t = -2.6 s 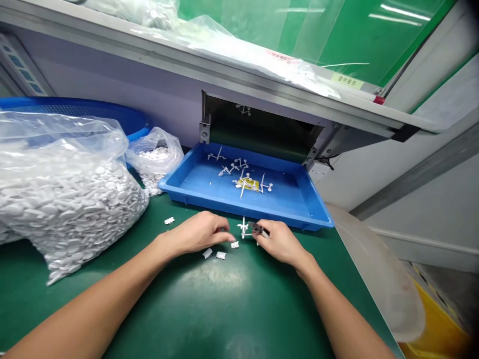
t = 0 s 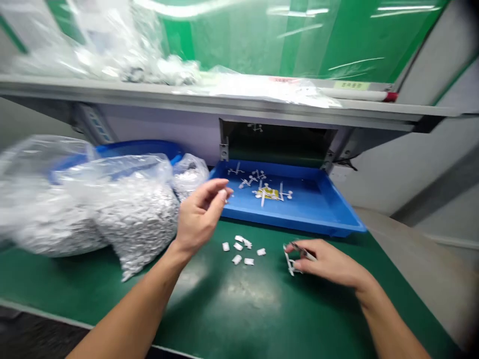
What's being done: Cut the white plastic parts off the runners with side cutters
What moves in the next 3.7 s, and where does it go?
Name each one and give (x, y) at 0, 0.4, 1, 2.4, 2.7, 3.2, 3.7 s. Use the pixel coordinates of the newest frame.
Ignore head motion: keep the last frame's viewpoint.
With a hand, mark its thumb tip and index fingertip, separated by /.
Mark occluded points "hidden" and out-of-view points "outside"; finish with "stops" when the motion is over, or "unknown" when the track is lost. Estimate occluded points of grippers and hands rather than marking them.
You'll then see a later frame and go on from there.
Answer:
black side cutters: (301, 252) (304, 241) (308, 225) (283, 246) (282, 245) (281, 248) (288, 235)
white plastic runner: (289, 260) (289, 252) (288, 239) (269, 224) (268, 223) (267, 231) (270, 233)
white round plastic part: hidden hidden (285, 246) (270, 240) (270, 239) (271, 241) hidden
left hand: (226, 194)/(227, 184) (98, 148)/(106, 151) (288, 256)/(288, 245) (274, 244)/(276, 238) (274, 244)/(277, 239) (275, 246)/(278, 240) (262, 229)/(267, 224)

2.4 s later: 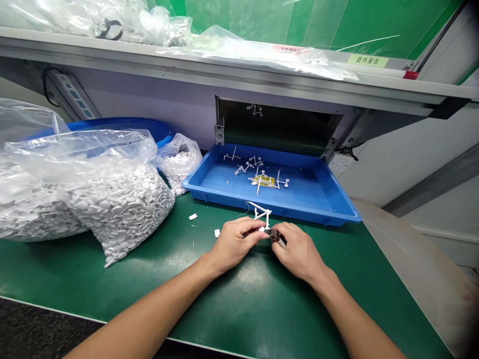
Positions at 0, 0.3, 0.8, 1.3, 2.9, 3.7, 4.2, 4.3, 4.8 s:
black side cutters: (275, 235) (275, 235) (273, 237) (281, 225) (353, 204) (281, 229) (277, 236) stops
white plastic runner: (262, 212) (262, 212) (260, 220) (263, 222) hidden hidden hidden hidden hidden
white plastic runner: (259, 182) (259, 182) (259, 182) (259, 182) (259, 182) (265, 205) (271, 215) stops
white rectangular plastic part: hidden hidden hidden hidden hidden (257, 218) (261, 227) (261, 227) (265, 231)
white round plastic part: hidden hidden hidden hidden hidden (282, 197) (287, 205) (286, 205) (288, 209)
left hand: (267, 234)/(269, 228) (267, 234)/(269, 228) (268, 236)/(271, 230) (254, 218)/(260, 213) (262, 173)/(258, 172) (261, 219)/(266, 217) (264, 229)/(272, 226) (264, 230)/(272, 226) (264, 234)/(273, 227)
right hand: (278, 241)/(272, 239) (278, 241)/(272, 238) (279, 242)/(278, 247) (274, 228)/(272, 216) (339, 201)/(333, 196) (283, 234)/(278, 232) (279, 239)/(278, 239) stops

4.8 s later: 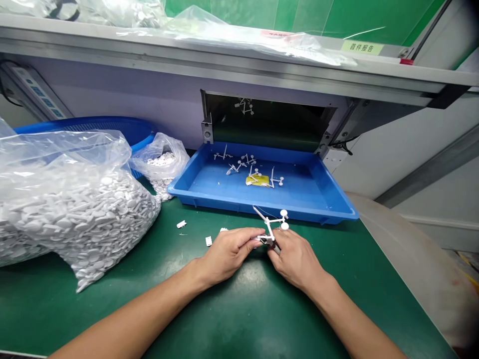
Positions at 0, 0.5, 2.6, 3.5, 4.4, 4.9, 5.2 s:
black side cutters: (272, 244) (304, 223) (250, 242) (252, 239) (263, 226) (260, 234) (262, 227)
white plastic runner: (267, 221) (255, 230) (234, 245) (246, 250) (237, 336) stops
white rectangular plastic part: (260, 239) (232, 247) hidden hidden hidden hidden hidden
white round plastic part: (284, 213) hidden (235, 225) (247, 229) outside hidden hidden
left hand: (259, 243)/(268, 234) (234, 243)/(244, 243) (226, 239)/(234, 229) (234, 243)/(243, 236) (231, 239)/(239, 235) outside (160, 298)/(168, 294)
right hand: (274, 246)/(271, 247) (295, 229)/(291, 230) (245, 245)/(244, 239) (252, 245)/(248, 242) (268, 234)/(269, 237) (262, 240)/(260, 239) (265, 237)/(265, 236)

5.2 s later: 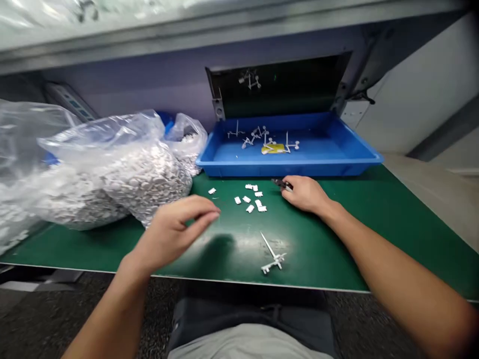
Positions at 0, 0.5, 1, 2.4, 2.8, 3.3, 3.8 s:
black side cutters: (283, 183) (283, 184) (269, 192) (262, 213) (264, 217) (240, 191) (304, 145)
white plastic runner: (273, 257) (278, 253) (256, 202) (242, 198) (237, 201) (232, 203) (286, 168)
white round plastic part: hidden hidden (254, 220) (245, 214) (247, 217) hidden hidden
left hand: (213, 218)/(217, 217) (269, 261)/(274, 259) (251, 221)/(256, 212) (247, 218)/(249, 213) (248, 220)/(252, 214) (170, 155)/(172, 147) (182, 93)/(181, 89)
right hand: (287, 191)/(286, 191) (287, 188)/(287, 189) (260, 203)/(261, 208) (266, 218)/(262, 216) (270, 218)/(273, 224) (241, 197)/(238, 184) (292, 153)/(287, 152)

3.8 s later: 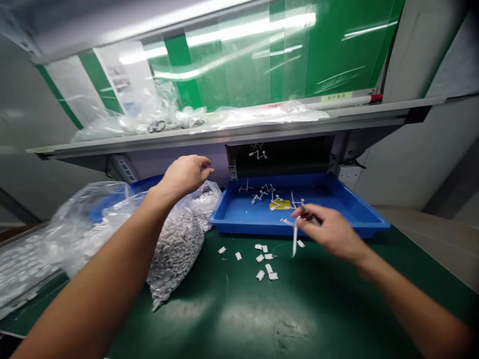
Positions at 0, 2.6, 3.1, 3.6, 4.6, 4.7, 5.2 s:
black side cutters: (308, 214) hidden hidden hidden (287, 253) (288, 253) (286, 257)
white plastic runner: (293, 202) hidden hidden (260, 225) (277, 235) (277, 235) (280, 241)

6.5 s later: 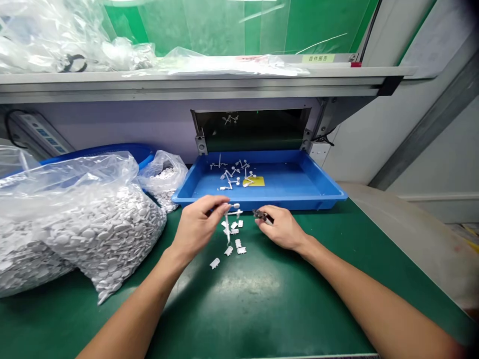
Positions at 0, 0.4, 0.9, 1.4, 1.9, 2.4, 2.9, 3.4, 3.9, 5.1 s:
black side cutters: (262, 215) (267, 205) (264, 219) (258, 222) (257, 222) (260, 220) (262, 229) (261, 226) (251, 248) (250, 243)
white plastic runner: (228, 217) (258, 228) (245, 224) (249, 231) (250, 231) (192, 343) (192, 343) (192, 343) (218, 306) (211, 239)
white round plastic part: hidden (246, 220) (244, 221) (242, 222) (242, 220) (245, 221) (221, 215) hidden hidden hidden
left hand: (231, 207)/(233, 204) (247, 222)/(251, 215) (239, 221)/(246, 214) (239, 225)/(248, 217) (241, 224)/(248, 217) (243, 223)/(249, 218) (215, 214)/(224, 202) (84, 230)/(116, 217) (221, 297)/(228, 299) (227, 259)/(226, 251)
right hand: (261, 222)/(257, 219) (255, 216)/(252, 216) (258, 225)/(252, 220) (259, 230)/(252, 223) (258, 229)/(251, 222) (265, 225)/(267, 230) (266, 233)/(262, 233) (265, 235)/(261, 232) (249, 258)/(245, 259) (249, 249)/(247, 249)

